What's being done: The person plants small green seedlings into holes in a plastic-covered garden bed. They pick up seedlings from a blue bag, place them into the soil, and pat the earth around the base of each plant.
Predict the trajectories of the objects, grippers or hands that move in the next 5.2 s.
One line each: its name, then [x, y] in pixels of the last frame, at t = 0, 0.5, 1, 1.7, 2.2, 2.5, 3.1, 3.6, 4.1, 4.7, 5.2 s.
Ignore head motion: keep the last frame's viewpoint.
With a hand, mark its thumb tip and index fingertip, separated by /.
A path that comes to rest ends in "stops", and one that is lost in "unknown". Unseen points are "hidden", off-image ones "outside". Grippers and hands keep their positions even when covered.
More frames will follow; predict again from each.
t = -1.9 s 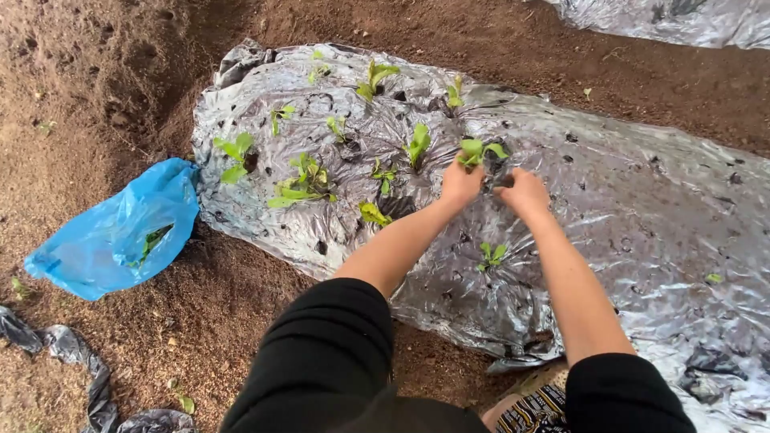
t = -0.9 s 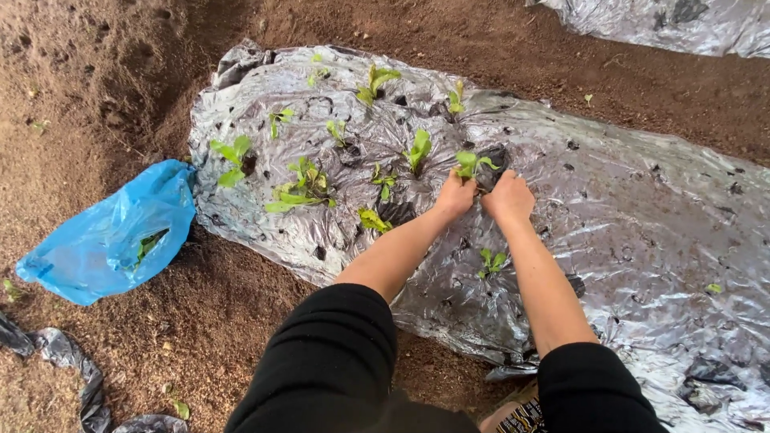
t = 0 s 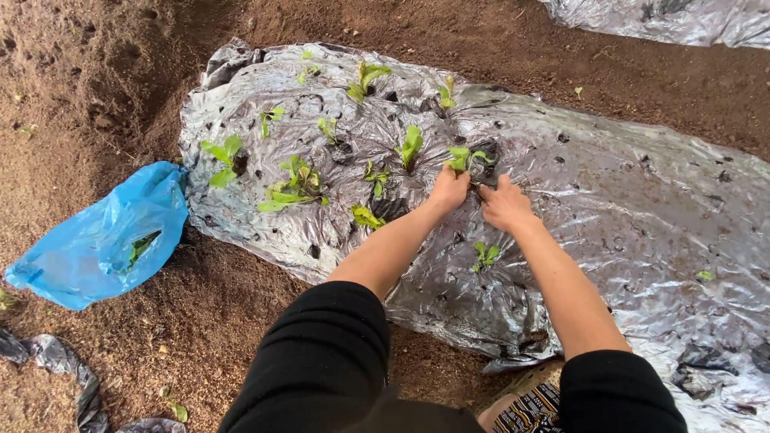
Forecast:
green seedling with rounded leaves: [463, 159] [465, 159] [466, 159] [479, 162] [481, 163] [481, 161] [486, 169] [487, 175] stops
left hand: [466, 173]/[458, 171] [469, 173]/[460, 169] [470, 174]/[461, 168] [474, 175]/[469, 172] [479, 179]/[476, 175] [478, 178]/[473, 173] [478, 184]/[476, 175] [476, 187]/[475, 181] [471, 191]/[473, 185] stops
right hand: [482, 205]/[480, 191] [478, 207]/[479, 199] [477, 209]/[481, 202] [483, 210]/[483, 199] [496, 200]/[493, 194] [483, 194]/[487, 190] [487, 196]/[487, 193] [482, 206]/[488, 204] [466, 214]/[485, 212] [465, 216]/[480, 207] [471, 212]/[488, 211]

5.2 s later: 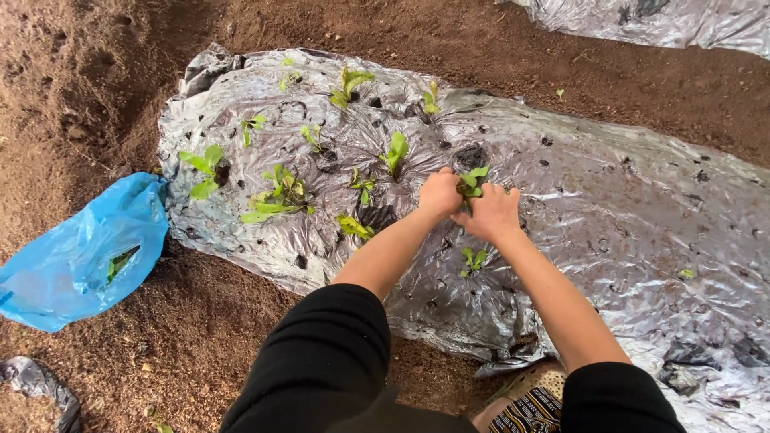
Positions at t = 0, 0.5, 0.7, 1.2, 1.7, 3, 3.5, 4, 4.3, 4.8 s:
green seedling with rounded leaves: [472, 183] [468, 181] [470, 183] [472, 183] [472, 188] [477, 207] stops
seedling with long olive-green leaves: [282, 192] [282, 192] [282, 192] [282, 192] [282, 192] [282, 192] [282, 192] [282, 192] [282, 192] [310, 209]
small thin green seedling: [278, 177] [278, 177] [278, 177] [278, 177] [278, 177] hidden hidden [331, 191] [371, 218] [371, 218]
left hand: [457, 196]/[457, 191] [454, 193]/[458, 192] [452, 194]/[455, 194] [454, 194]/[457, 192] [457, 196]/[455, 189] [279, 193]/[288, 190] [292, 209]/[296, 206] [338, 196]/[340, 194] [311, 166]/[317, 160] [305, 198]/[313, 197]
right hand: [458, 217]/[476, 215] [446, 226]/[470, 206] [455, 227]/[475, 212] [460, 224]/[475, 214] [457, 224]/[476, 212] outside/[517, 375] outside/[518, 375] outside/[513, 382] outside/[518, 383] outside/[510, 378]

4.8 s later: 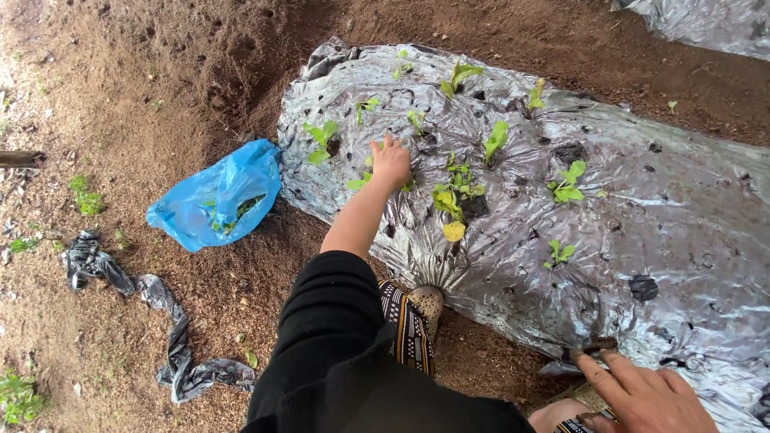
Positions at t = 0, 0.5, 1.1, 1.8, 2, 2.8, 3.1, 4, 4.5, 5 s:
seedling with long olive-green leaves: [402, 178] [424, 144] [558, 270] [584, 273] [607, 266] [644, 249] [672, 235] [649, 233] [719, 104] [676, 70]
left hand: [397, 170]/[403, 171] [436, 133]/[436, 132] [585, 255]/[581, 258] [596, 240]/[600, 247] [598, 216]/[605, 234] [612, 215]/[614, 219] [588, 245]/[590, 234] [618, 220]/[631, 212] [733, 134]/[723, 124] [685, 103]/[672, 102]
right hand: [587, 426]/[577, 356] [586, 405]/[571, 346] [604, 279]/[601, 247] [624, 285]/[624, 275] [647, 279]/[648, 264] [665, 275]/[671, 263] [691, 268]/[699, 256] [651, 262]/[665, 253] [697, 138]/[716, 136] [664, 119]/[678, 114]

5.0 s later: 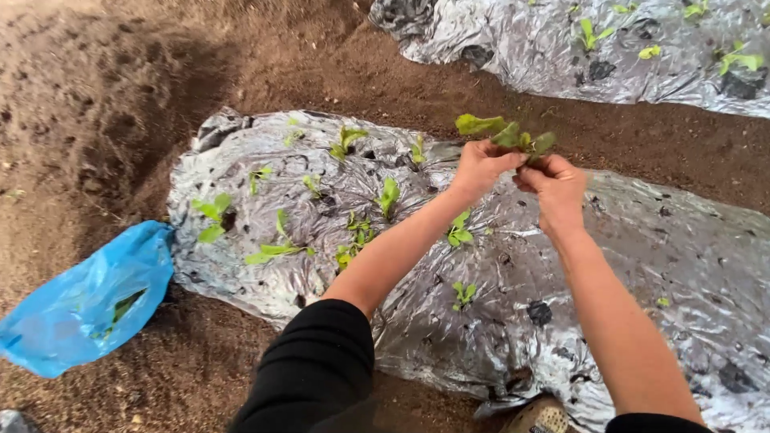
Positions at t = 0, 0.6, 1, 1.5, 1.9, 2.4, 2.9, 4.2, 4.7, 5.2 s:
seedling with long olive-green leaves: [509, 135] [474, 162] [472, 164] [472, 164] [466, 161] [460, 160] [460, 160] [462, 157] stops
left hand: [527, 157]/[518, 157] [484, 175]/[480, 175] [482, 178]/[479, 180] [480, 179]/[477, 176] [472, 174]/[468, 171] [469, 174]/[462, 170] [468, 172]/[459, 169] [470, 170]/[466, 170] [473, 171]/[469, 171] [477, 170]/[467, 169]
right hand: [518, 169]/[527, 164] [495, 192]/[500, 183] [492, 187]/[500, 184] [490, 186]/[501, 182] [489, 179]/[502, 177] [483, 187]/[501, 177] [506, 182]/[506, 175] [491, 190]/[497, 195] [488, 186]/[491, 186] [493, 195]/[494, 186]

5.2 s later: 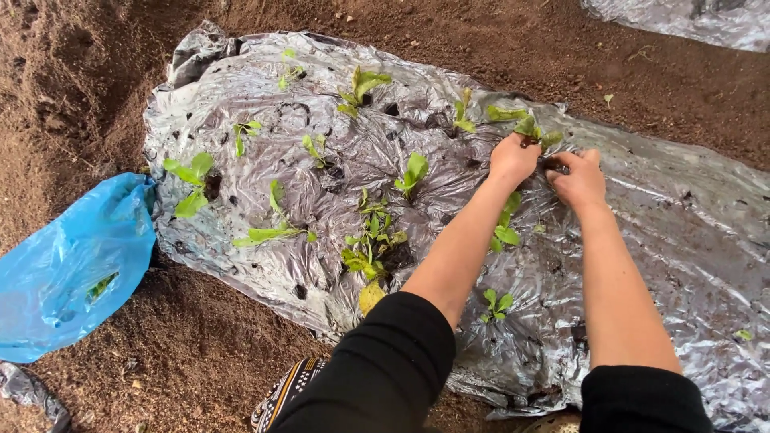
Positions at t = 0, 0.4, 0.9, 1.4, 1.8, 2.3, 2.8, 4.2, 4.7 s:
seedling with long olive-green leaves: [526, 125] [536, 127] [539, 131] [542, 128] [543, 130] [546, 131] stops
left hand: [538, 145]/[521, 137] [542, 146]/[529, 140] [539, 149]/[530, 143] [538, 151]/[540, 145] [532, 151]/[539, 142] [543, 151]/[543, 154] stops
right hand: [547, 173]/[551, 160] [544, 175]/[554, 156] [541, 177]/[555, 163] [539, 170]/[548, 174] [527, 175]/[544, 177] [533, 174]/[545, 178] [535, 179]/[552, 184] [544, 186]/[544, 180] [540, 185]/[558, 178]

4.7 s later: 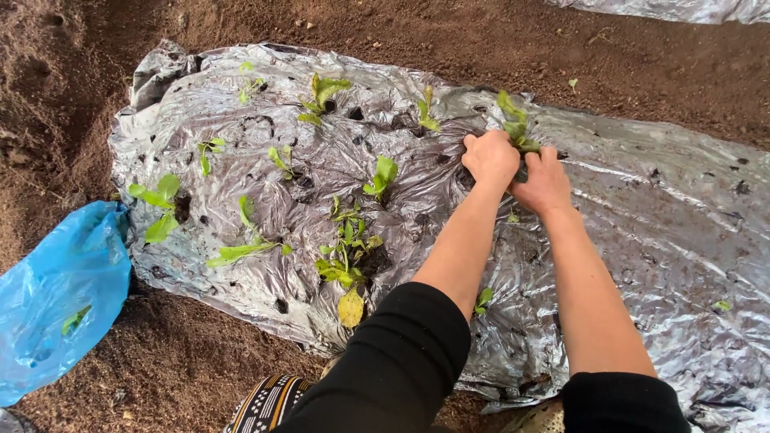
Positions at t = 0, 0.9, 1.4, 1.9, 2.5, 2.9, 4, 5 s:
small thin green seedling: [351, 235] [351, 235] [351, 235] [351, 235] [351, 235] [361, 238] [336, 209] [602, 402]
left hand: [505, 150]/[511, 150] [506, 148]/[502, 156] [393, 162]/[404, 141] [232, 267]/[239, 229] [314, 245]/[314, 260] [340, 251]/[356, 244] [323, 212]/[329, 205] outside/[626, 408]
right hand: [509, 178]/[526, 170] [497, 172]/[513, 164] [488, 168]/[515, 166] [576, 215]/[598, 202] outside outside outside outside

